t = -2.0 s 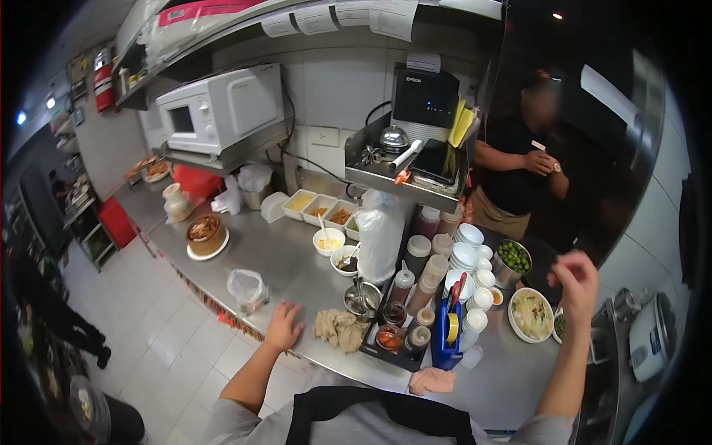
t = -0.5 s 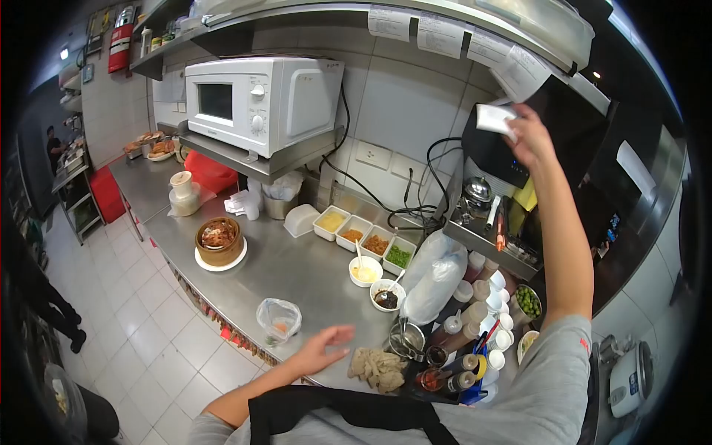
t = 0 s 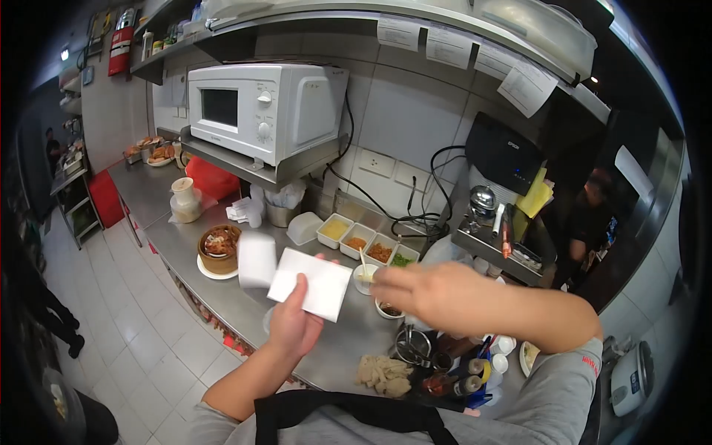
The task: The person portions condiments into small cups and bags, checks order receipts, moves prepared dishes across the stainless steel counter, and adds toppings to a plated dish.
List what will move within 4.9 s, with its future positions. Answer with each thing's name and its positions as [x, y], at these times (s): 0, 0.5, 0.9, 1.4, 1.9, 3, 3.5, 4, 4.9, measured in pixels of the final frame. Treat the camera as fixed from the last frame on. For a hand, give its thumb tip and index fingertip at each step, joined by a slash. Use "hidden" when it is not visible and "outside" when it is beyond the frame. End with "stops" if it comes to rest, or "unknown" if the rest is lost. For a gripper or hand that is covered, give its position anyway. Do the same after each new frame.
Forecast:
white order receipt: hidden [338, 34] [298, 23] hidden hidden hidden hidden hidden hidden
white order receipt: [310, 284] [156, 280] [124, 280] [67, 300] hidden hidden [15, 226] hidden hidden
left hand: [301, 273]/[317, 256] [163, 288]/[159, 257] [135, 290]/[129, 262] [101, 311]/[90, 292] [53, 365]/[46, 360] unknown
right hand: [417, 306]/[384, 293] [350, 40]/[349, 26] [299, 26]/[307, 11] [83, 345]/[58, 300] unknown

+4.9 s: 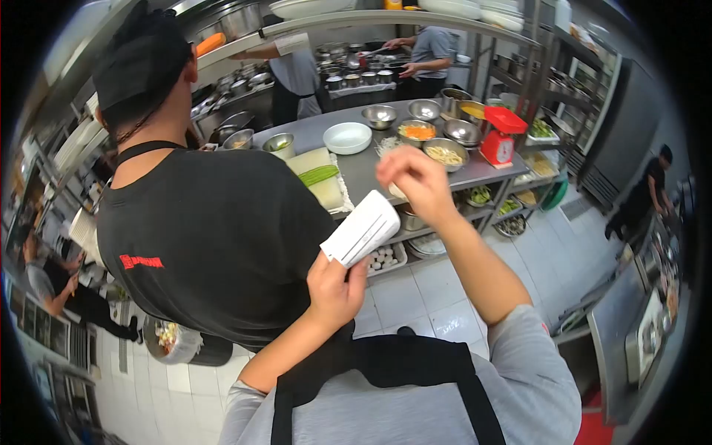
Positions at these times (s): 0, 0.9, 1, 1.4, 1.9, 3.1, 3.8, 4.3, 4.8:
white order receipt: hidden [344, 39] [343, 42] [339, 34] [331, 31] [331, 31] [331, 31] hidden hidden
white order receipt: [362, 228] [305, 44] [301, 51] [300, 44] [296, 37] [296, 37] [296, 37] hidden hidden
white order receipt: hidden hidden hidden hidden [334, 253] outside outside [257, 399] [192, 408]
left hand: [364, 255]/[364, 238] [302, 42]/[302, 45] [300, 47]/[300, 49] [291, 35]/[293, 44] [345, 260]/[317, 249] outside outside [251, 411]/[249, 410] outside
right hand: [391, 176]/[391, 181] [354, 40]/[346, 32] [351, 42]/[344, 34] [346, 37]/[343, 30] [353, 261]/[342, 254] outside outside [273, 378]/[260, 394] [194, 391]/[189, 402]

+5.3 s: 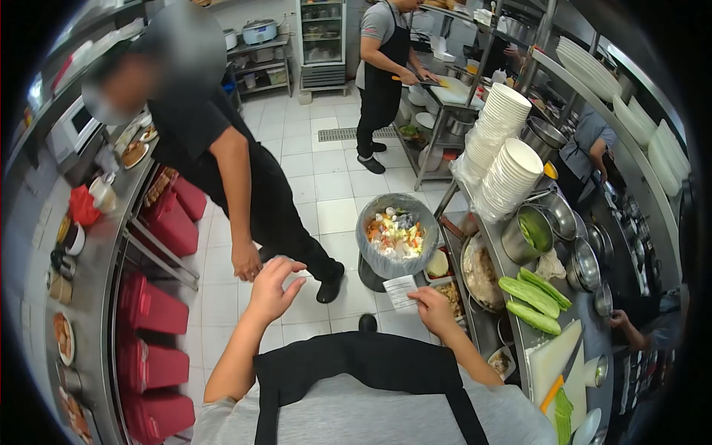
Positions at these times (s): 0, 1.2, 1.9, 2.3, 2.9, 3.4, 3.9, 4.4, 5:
white order receipt: [402, 293] [428, 179] [412, 61] [417, 45] [446, 19] [455, 24] hidden hidden hidden
left hand: [302, 279]/[302, 268] [397, 172]/[395, 176] [309, 140]/[309, 140] [284, 132]/[284, 133] [305, 127]/[299, 130] [302, 145]/[296, 149] [268, 161]/[264, 169] [210, 123]/[207, 127] [196, 117]/[194, 120]
right hand: [421, 299]/[412, 293] [441, 187]/[436, 179] [415, 66]/[415, 62] [420, 50]/[419, 46] [450, 22]/[448, 21] [461, 23]/[463, 21] [394, 70]/[394, 67] [321, 120]/[319, 119] [209, 69]/[209, 69]

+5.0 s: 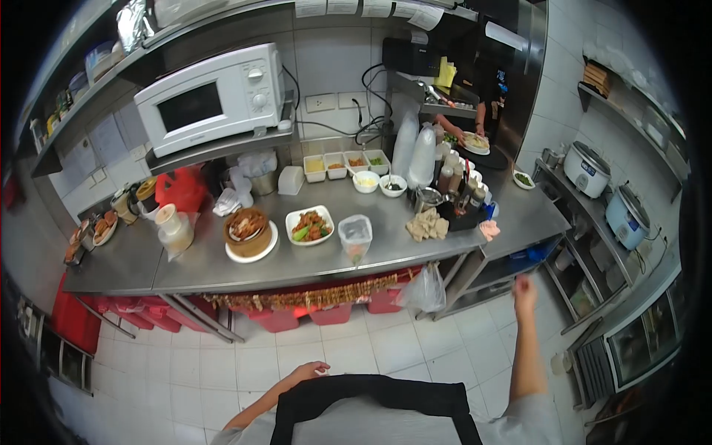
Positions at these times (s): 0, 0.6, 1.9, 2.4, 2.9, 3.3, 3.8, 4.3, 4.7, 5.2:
white order receipt: hidden hidden hidden [239, 96] [260, 42] [273, 16] [279, 11] [279, 11] [279, 11] hidden
white order receipt: [419, 37] [419, 37] [328, 171] [209, 142] [227, 156] [196, 188] [231, 154] [352, 268] [340, 384] outside
left hand: [327, 377]/[328, 367] [323, 237]/[320, 227] [326, 179]/[305, 149] [277, 222]/[273, 175] [229, 157]/[219, 149] [200, 208]/[193, 208] [218, 175]/[214, 173] [357, 283]/[359, 270] [346, 397]/[380, 358] outside
right hand: [518, 282]/[517, 281] [428, 54]/[428, 53] [339, 157]/[334, 155] [245, 82]/[237, 89] [235, 104]/[229, 106] [277, 19]/[276, 12] [257, 83]/[250, 68] [367, 273]/[367, 266] [363, 414]/[362, 408] outside

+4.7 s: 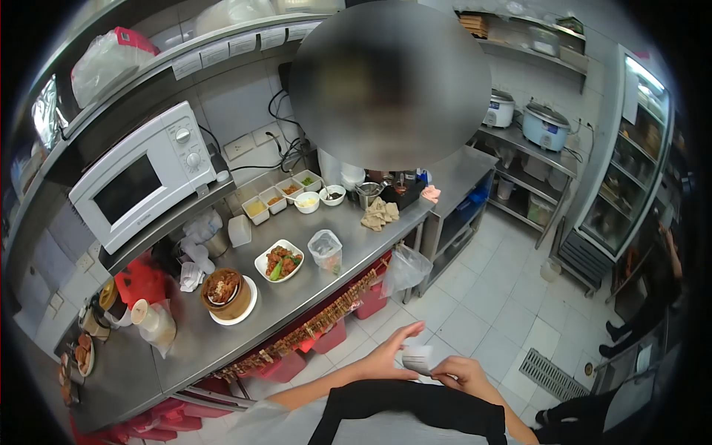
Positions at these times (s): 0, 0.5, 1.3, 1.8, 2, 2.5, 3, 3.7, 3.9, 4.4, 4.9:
white order receipt: [416, 357] [452, 441] hidden hidden hidden hidden hidden hidden hidden hidden hidden
left hand: [416, 375]/[421, 327] [444, 435]/[446, 430] unknown
right hand: [438, 378]/[435, 374] outside unknown

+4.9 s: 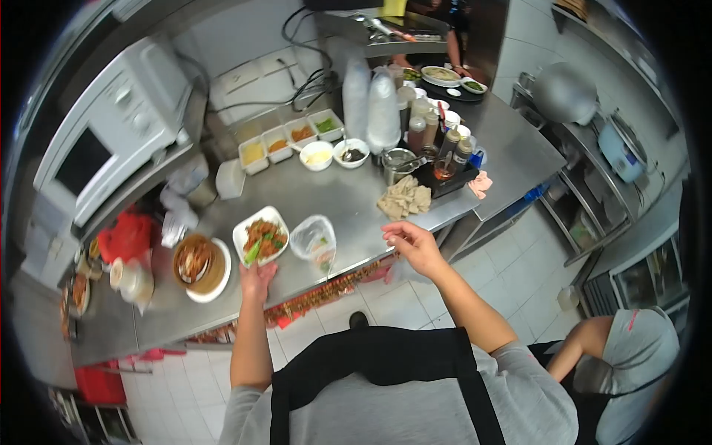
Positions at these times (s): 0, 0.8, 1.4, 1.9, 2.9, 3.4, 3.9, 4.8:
white square dish of fried food with greens: [261, 237] [443, 136] [492, 120] [478, 105] stops
bamboo steamer of food on a white plate: [199, 265] [199, 265] [199, 265] [199, 265] [199, 265] [199, 265] [199, 265] [226, 261]
white order receipt: hidden hidden hidden hidden outside [282, 170] [293, 210] [295, 196]
left hand: [255, 260]/[248, 256] [435, 116]/[424, 115] [460, 104]/[443, 105] [452, 113]/[430, 114] [398, 227]/[372, 201] [263, 264]/[255, 255] [274, 230]/[266, 224] [218, 287]/[212, 281]
right hand: [392, 238]/[386, 230] [484, 114]/[468, 109] [506, 124]/[506, 122] [488, 120]/[490, 117] outside [297, 175]/[287, 167] [306, 210]/[298, 206] [232, 223]/[231, 221]

